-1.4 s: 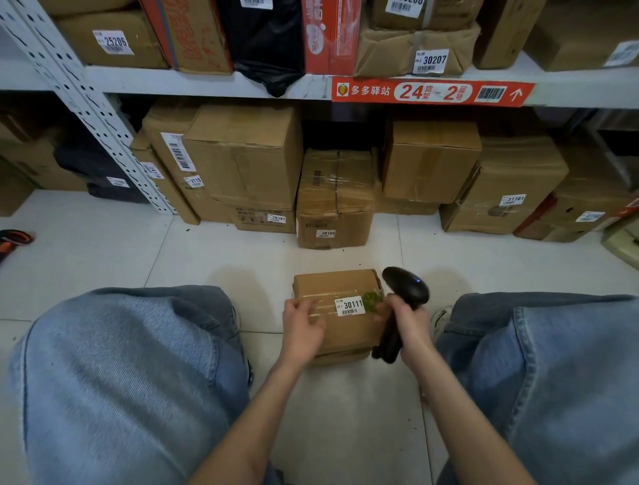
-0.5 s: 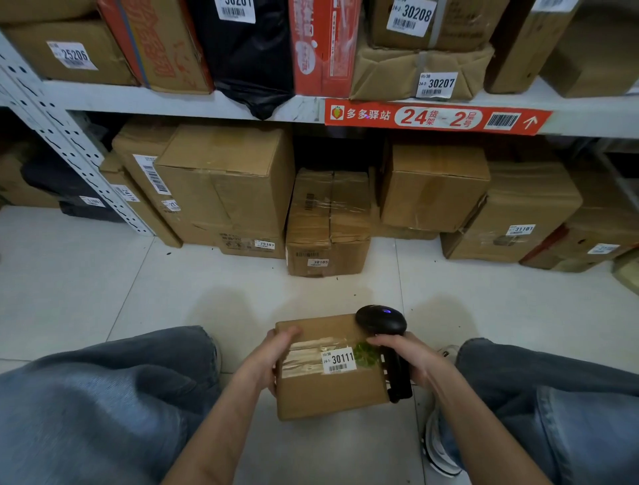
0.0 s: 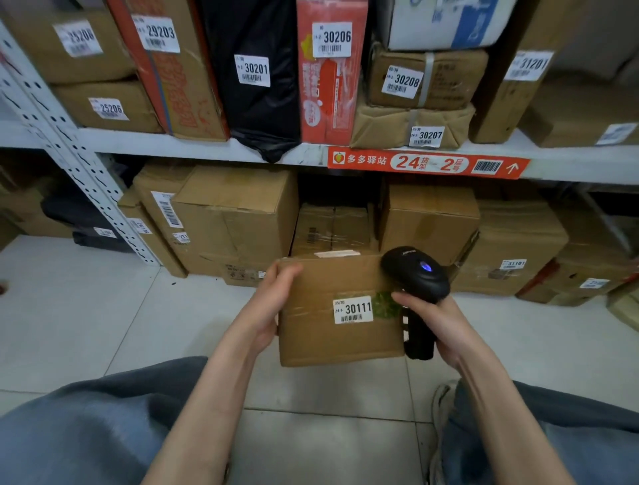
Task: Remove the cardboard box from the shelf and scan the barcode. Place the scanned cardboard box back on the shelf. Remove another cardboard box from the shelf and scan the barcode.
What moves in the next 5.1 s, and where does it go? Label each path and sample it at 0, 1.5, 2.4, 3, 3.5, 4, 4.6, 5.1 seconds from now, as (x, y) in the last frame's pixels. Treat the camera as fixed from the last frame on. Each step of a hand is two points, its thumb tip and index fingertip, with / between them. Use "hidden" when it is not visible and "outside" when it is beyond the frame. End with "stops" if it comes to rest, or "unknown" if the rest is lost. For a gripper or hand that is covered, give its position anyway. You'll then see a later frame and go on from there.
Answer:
small cardboard box with green sticker (30111): (339, 309) (338, 228) stops
large taped cardboard box (30112): (238, 215) (238, 215) (235, 214) (237, 223) (233, 259) (266, 359) (330, 442) (335, 430)
black handheld barcode scanner: (416, 293) (383, 274) (289, 223) (274, 227) (280, 278) (341, 336) (417, 399) (415, 401)
left hand: (297, 261)/(298, 261) (305, 234)/(297, 225) (173, 187)/(152, 183) (184, 203)/(169, 205) (172, 262)/(158, 259) (183, 319)/(175, 324) (276, 377)/(269, 381) (291, 388)/(274, 377)
right hand: (390, 295)/(398, 276) (367, 284)/(370, 275) (265, 220)/(277, 212) (252, 221)/(272, 217) (254, 272)/(273, 255) (310, 337)/(315, 311) (392, 391)/(394, 385) (394, 395)/(395, 393)

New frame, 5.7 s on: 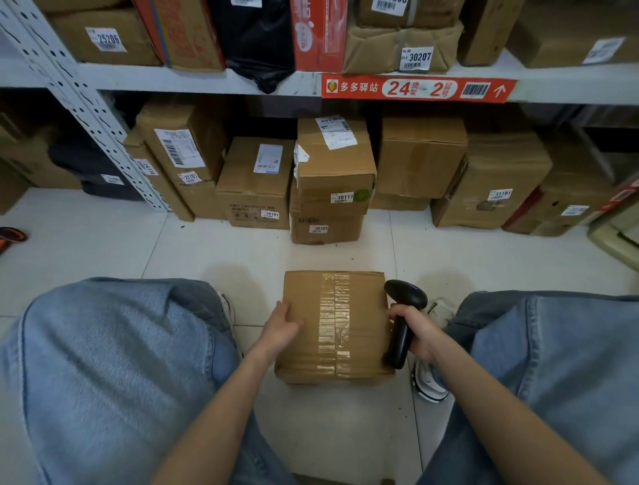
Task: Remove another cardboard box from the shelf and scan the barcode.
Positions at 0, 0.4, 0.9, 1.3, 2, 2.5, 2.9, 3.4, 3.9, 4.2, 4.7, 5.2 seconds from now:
large taped cardboard box (30112): (334, 326) (335, 328) (335, 327) (334, 332) (328, 319) (332, 304) (348, 313) (350, 315) (326, 312) (314, 311) (317, 308) (331, 307)
black handheld barcode scanner: (402, 316) (399, 333) (398, 343) (403, 331) (403, 305) (398, 309) (412, 313) (412, 311) (407, 302) (407, 323) (392, 324) (398, 324)
left hand: (302, 318)/(288, 299) (307, 336)/(288, 304) (306, 341)/(283, 324) (302, 321)/(281, 314) (299, 305)/(281, 290) (299, 301)/(287, 285) (317, 316)/(309, 297) (327, 338)/(310, 303) (310, 321)/(279, 303) (288, 297)/(260, 295) (288, 294)/(264, 295) (287, 298)/(286, 292)
right hand: (385, 314)/(384, 312) (381, 331)/(385, 328) (380, 342)/(385, 342) (385, 329)/(388, 330) (384, 308)/(384, 299) (382, 311)/(381, 306) (395, 316)/(395, 312) (396, 315)/(397, 308) (392, 304)/(385, 293) (389, 325)/(390, 321) (377, 328)/(378, 324) (385, 327)/(386, 322)

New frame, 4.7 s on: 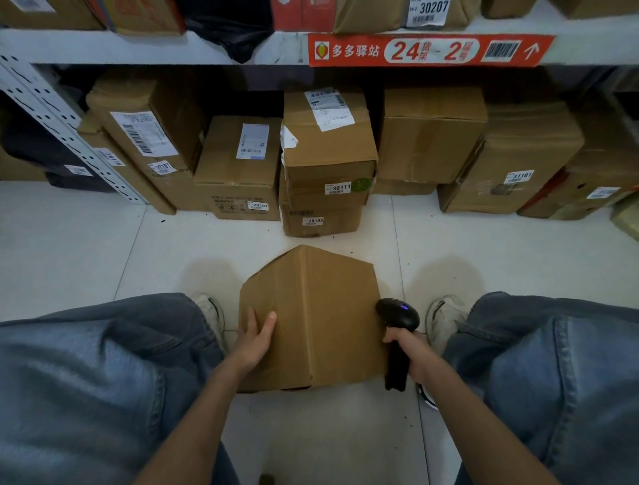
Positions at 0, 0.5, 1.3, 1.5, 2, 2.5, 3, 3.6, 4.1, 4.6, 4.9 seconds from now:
large taped cardboard box (30112): (312, 320) (328, 321) (337, 336) (337, 335) (336, 334) (305, 329) (296, 325) (318, 319) (336, 322) (338, 330) (341, 331)
black handheld barcode scanner: (397, 336) (405, 339) (410, 347) (409, 348) (412, 344) (410, 337) (397, 335) (403, 342) (411, 344) (406, 349) (410, 344)
left hand: (277, 307)/(251, 304) (275, 314)/(276, 304) (312, 354)/(289, 311) (313, 357)/(291, 315) (319, 349)/(288, 313) (293, 334)/(254, 313) (268, 314)/(240, 304) (280, 304)/(260, 299) (283, 311)/(284, 302) (300, 339)/(291, 313) (313, 346)/(296, 310)
right hand: (381, 342)/(381, 335) (389, 343)/(390, 335) (394, 353)/(394, 344) (393, 353)/(395, 346) (396, 352)/(393, 343) (394, 339)/(387, 323) (380, 341)/(378, 331) (386, 349)/(387, 340) (394, 350)/(396, 340) (389, 357)/(389, 344) (395, 352)/(396, 343)

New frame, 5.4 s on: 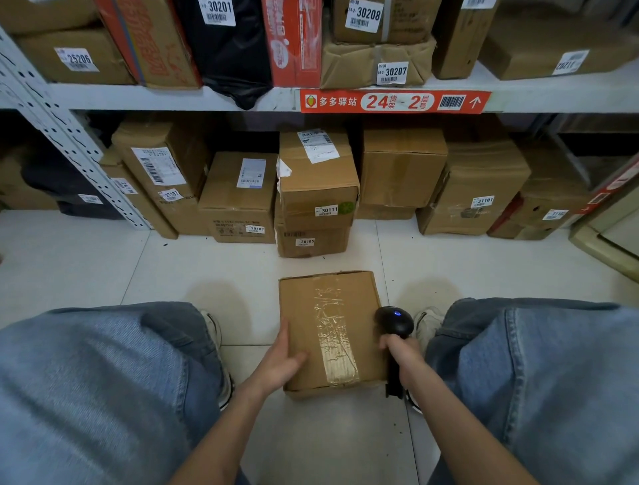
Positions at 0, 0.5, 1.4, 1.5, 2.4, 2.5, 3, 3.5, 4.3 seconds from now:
large taped cardboard box (30112): (332, 332) (336, 329) (304, 323) (303, 323) (310, 322) (310, 322) (318, 320) (319, 330) (321, 330)
black handheld barcode scanner: (393, 342) (404, 334) (350, 328) (349, 329) (391, 348) (389, 347) (393, 344) (386, 342) (387, 357)
left hand: (309, 347)/(287, 314) (315, 346)/(287, 310) (327, 327)/(277, 310) (330, 331)/(277, 308) (312, 332)/(270, 309) (312, 331)/(270, 309) (298, 328)/(272, 309) (283, 346)/(278, 327) (296, 354)/(278, 330)
right hand: (381, 348)/(382, 343) (390, 340)/(387, 335) (335, 339)/(323, 327) (334, 338)/(321, 326) (375, 349)/(379, 346) (375, 350)/(376, 346) (378, 346)/(381, 342) (373, 346)/(376, 340) (373, 359)/(379, 353)

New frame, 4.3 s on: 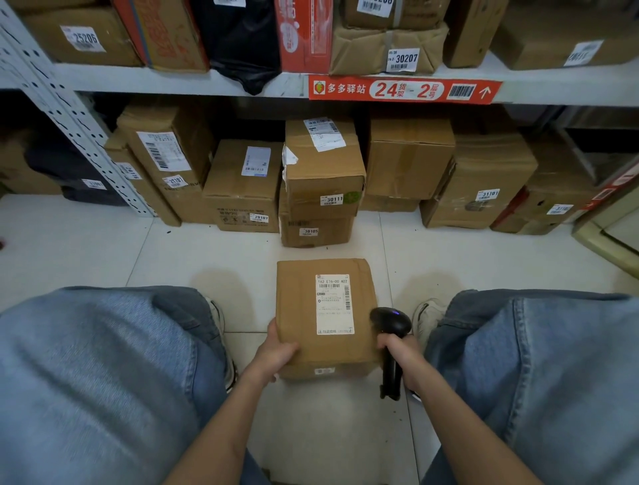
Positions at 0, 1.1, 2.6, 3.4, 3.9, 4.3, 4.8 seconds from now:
large taped cardboard box (30112): (326, 317) (332, 333) (339, 318) (327, 313) (324, 309) (329, 306) (340, 307)
black handheld barcode scanner: (390, 344) (407, 309) (393, 326) (387, 303) (382, 290) (373, 298) (356, 329)
left hand: (300, 340)/(282, 316) (283, 299)/(277, 303) (277, 325)/(280, 328) (287, 341)/(282, 329) (302, 348)/(288, 331) (315, 347)/(297, 329) (330, 363)/(304, 328)
right hand: (377, 346)/(382, 341) (391, 311)/(392, 310) (377, 325)/(380, 320) (373, 308)/(375, 302) (369, 297)/(368, 289) (356, 309)/(357, 299) (339, 335)/(341, 335)

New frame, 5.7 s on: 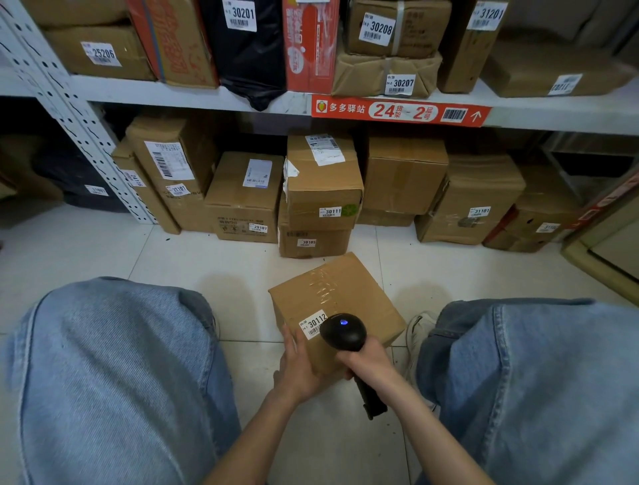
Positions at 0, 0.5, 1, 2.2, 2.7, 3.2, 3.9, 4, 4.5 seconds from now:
black handheld barcode scanner: (351, 353) (354, 353) (347, 361) (340, 366) (341, 367) (341, 368) (340, 368) (339, 369) (348, 358)
right hand: (338, 358)/(339, 356) (340, 357)/(343, 354) (336, 366)/(334, 362) (329, 375)/(326, 370) (330, 376)/(327, 373) (329, 376)/(327, 374) (329, 376)/(328, 374) (329, 376)/(328, 374) (336, 366)/(336, 362)

